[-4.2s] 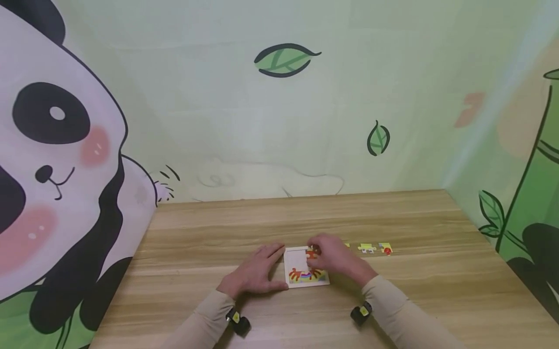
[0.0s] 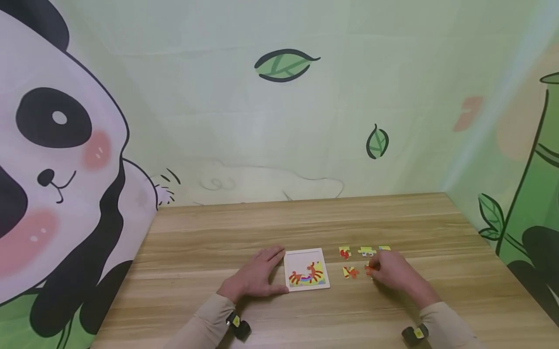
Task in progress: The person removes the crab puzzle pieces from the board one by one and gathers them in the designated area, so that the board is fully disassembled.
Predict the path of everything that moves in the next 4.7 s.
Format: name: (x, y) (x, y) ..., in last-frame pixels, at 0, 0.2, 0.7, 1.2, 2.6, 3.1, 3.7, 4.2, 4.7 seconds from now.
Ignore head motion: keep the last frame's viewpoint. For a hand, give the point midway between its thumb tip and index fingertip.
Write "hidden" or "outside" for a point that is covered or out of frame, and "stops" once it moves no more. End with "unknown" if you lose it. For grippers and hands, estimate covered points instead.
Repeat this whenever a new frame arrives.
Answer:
right hand: (358, 265) (358, 266) (360, 264) (347, 254) (307, 260) stops

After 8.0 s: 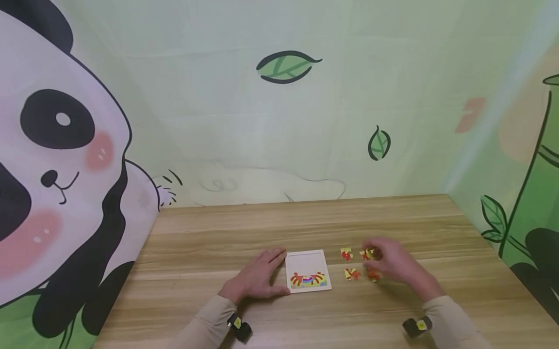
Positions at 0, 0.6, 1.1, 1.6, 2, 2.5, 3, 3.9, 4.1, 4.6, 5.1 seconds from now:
yellow and orange crab puzzle edge piece: (369, 254) (381, 257) (389, 260) (395, 264) (399, 268) (400, 269) (398, 271) stops
right hand: (353, 252) (364, 254) (370, 255) (377, 259) (380, 263) stops

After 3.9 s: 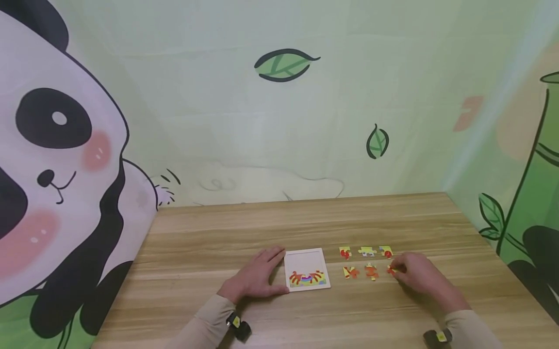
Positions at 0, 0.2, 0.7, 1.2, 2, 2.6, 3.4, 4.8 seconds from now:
right hand: (380, 265) (381, 265) (381, 265) (379, 263) (360, 257) (339, 256) (315, 261) (291, 269)

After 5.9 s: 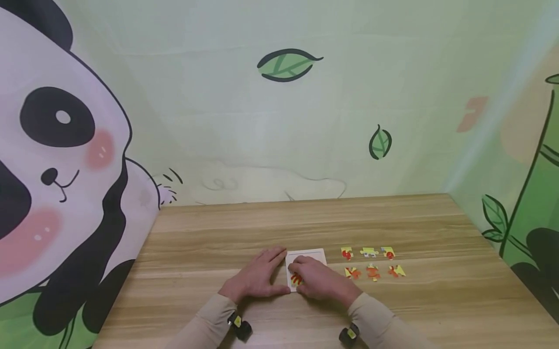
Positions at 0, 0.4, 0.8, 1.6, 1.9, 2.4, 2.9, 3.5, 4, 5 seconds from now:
striped crab legs puzzle corner piece: (297, 279) (297, 279) (296, 278) (299, 278) (299, 277) (300, 276) (300, 275) (308, 273) (321, 269) (350, 281)
right hand: (289, 272) (289, 272) (289, 272) (290, 273) (290, 273) (290, 272) (291, 271) (296, 266) (309, 263) (338, 275)

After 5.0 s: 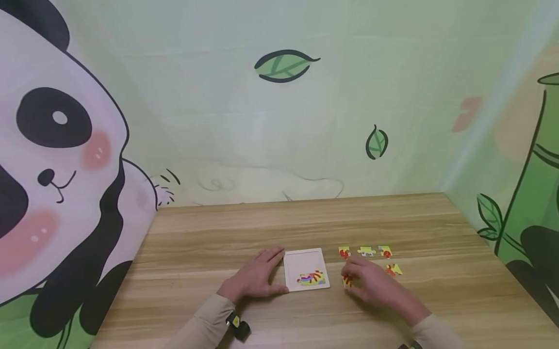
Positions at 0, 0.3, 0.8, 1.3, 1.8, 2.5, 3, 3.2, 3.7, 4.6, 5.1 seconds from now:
striped crab legs puzzle corner piece: (348, 280) (353, 285) (356, 290) (356, 291) (354, 294) (355, 295) (355, 295) (355, 295) (355, 295) hidden hidden
right hand: (336, 275) (341, 279) (345, 286) (345, 287) (345, 287) (343, 282) (329, 271) (322, 267) (310, 266) (300, 269) (300, 270)

